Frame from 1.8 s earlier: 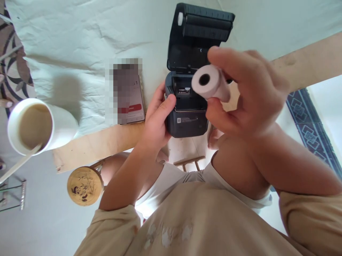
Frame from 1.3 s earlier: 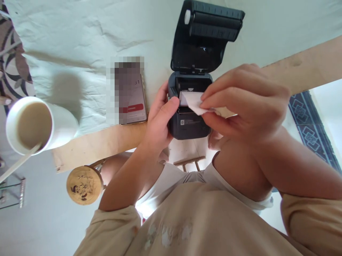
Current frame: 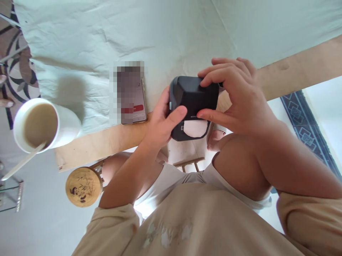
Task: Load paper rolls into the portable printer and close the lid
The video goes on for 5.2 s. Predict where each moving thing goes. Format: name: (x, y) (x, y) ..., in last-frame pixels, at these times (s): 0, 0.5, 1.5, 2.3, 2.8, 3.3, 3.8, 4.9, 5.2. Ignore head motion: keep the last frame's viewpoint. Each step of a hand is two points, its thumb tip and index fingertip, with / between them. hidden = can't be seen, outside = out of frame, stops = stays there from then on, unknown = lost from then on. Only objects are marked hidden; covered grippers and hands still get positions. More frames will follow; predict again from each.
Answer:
white paper roll with narrow core: hidden hidden (194, 110) (251, 70) (256, 71) stops
white paper roll with wide black core: (221, 83) (221, 83) (221, 83) (221, 83) (216, 84) (250, 74) (191, 100) hidden hidden
left hand: (180, 101)/(185, 87) (167, 88)/(181, 92) (180, 94)/(187, 90) (175, 87)/(183, 88) (174, 88)/(183, 88) (173, 91)/(181, 90) (176, 93)/(181, 87) (191, 108)/(187, 88) (194, 114)/(185, 87)
right hand: (194, 115)/(200, 87) (195, 115)/(198, 83) (193, 108)/(195, 102) (234, 84)/(249, 64) (215, 96)/(210, 73) (235, 86)/(243, 51) (201, 99)/(195, 103) (203, 108)/(196, 74) (208, 112)/(199, 74)

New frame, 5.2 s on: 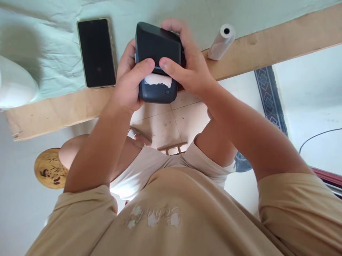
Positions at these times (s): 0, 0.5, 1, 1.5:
black portable printer: (159, 63) (158, 63) (157, 64) (154, 56)
left hand: (153, 70)/(149, 47) (153, 66)/(152, 46) (153, 66)/(152, 44) (151, 63)/(146, 38)
right hand: (161, 63)/(161, 29) (159, 60)/(155, 32) (160, 58)/(154, 31) (160, 55)/(157, 26)

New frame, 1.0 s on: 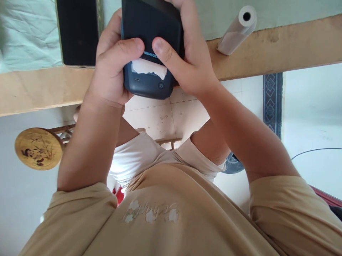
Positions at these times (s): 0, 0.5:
black portable printer: (151, 47) (147, 35)
left hand: (143, 49)/(148, 18) (141, 43)/(140, 7)

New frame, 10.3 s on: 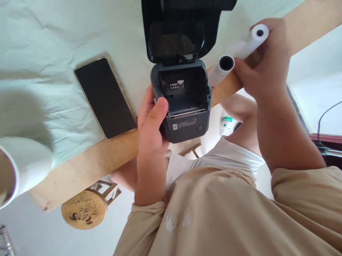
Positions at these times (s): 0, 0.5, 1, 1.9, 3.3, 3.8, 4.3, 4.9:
white paper roll with wide black core: (221, 70) (212, 73) (191, 86) (183, 101) hidden (185, 102) (259, 60) (213, 70)
left hand: (160, 95)/(171, 78) (163, 88)/(175, 82) (168, 93)/(176, 85) (185, 119)/(159, 74) (145, 91)/(159, 95) (166, 96)/(175, 87) (157, 87)/(173, 87) (160, 88)/(171, 83)

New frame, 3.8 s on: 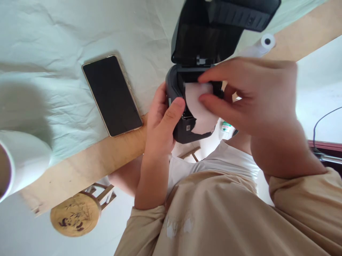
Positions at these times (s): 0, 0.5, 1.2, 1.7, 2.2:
white paper roll with narrow core: (260, 48) (260, 48) (260, 48) (281, 43) (209, 84)
white paper roll with wide black core: (199, 98) (272, 59) (223, 71) (223, 71) hidden
left hand: (180, 92)/(187, 84) (171, 83)/(185, 84) (175, 83)/(183, 81) (174, 85)/(182, 79) (179, 88)/(187, 82)
right hand: (207, 92)/(202, 86) (262, 60)/(240, 54) (241, 67)/(267, 31) (277, 53)/(295, 20) (206, 94)/(203, 86)

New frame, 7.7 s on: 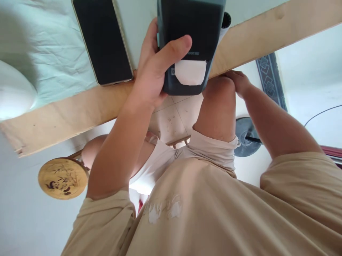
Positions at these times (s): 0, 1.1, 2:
black portable printer: (188, 44) (185, 21) (178, 26)
left hand: (184, 32)/(178, 19) (176, 3)/(181, 13) (148, 12)/(170, 10)
right hand: (228, 65)/(226, 73) outside/(173, 6) (194, 52)/(189, 7)

